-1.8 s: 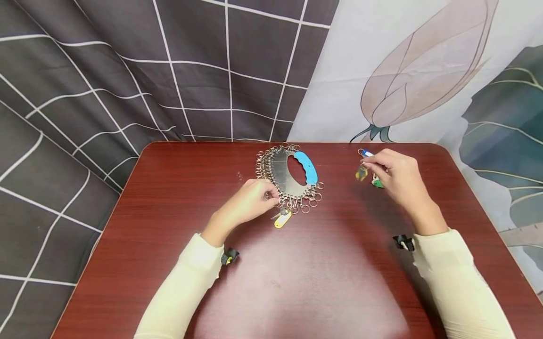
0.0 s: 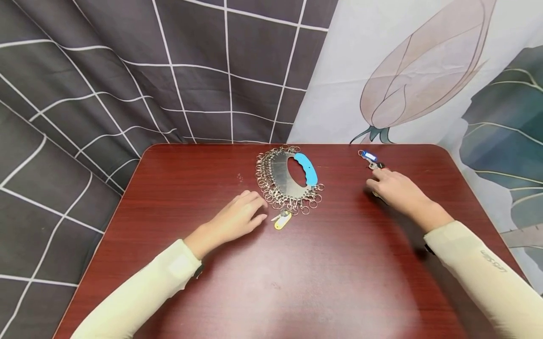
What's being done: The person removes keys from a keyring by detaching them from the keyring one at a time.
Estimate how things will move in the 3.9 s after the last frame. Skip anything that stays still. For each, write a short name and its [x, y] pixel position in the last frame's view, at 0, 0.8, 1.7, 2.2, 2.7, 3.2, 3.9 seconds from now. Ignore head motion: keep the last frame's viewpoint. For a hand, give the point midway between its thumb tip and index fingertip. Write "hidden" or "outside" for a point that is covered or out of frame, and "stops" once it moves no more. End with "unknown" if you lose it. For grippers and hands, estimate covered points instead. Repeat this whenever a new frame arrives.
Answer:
key with yellow and white tag: [283, 219] [283, 219] [283, 226] [289, 225] [300, 222] [307, 216] [304, 208]
left hand: [269, 213] [287, 214] [293, 218] [292, 215] [297, 210] [294, 207] [298, 202]
right hand: [381, 187] [332, 199] [303, 215] [301, 212] [303, 205] [300, 205] [303, 201]

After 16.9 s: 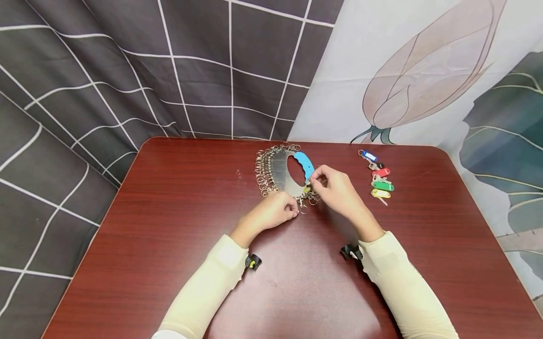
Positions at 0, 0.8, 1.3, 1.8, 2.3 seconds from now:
key with yellow and white tag: [307, 188] [341, 167] [379, 181] [399, 199] [370, 204]
left hand: [300, 216] [298, 206] [282, 193] [254, 197] [244, 197]
right hand: [316, 181] [352, 159] [392, 173] [407, 198] [373, 199]

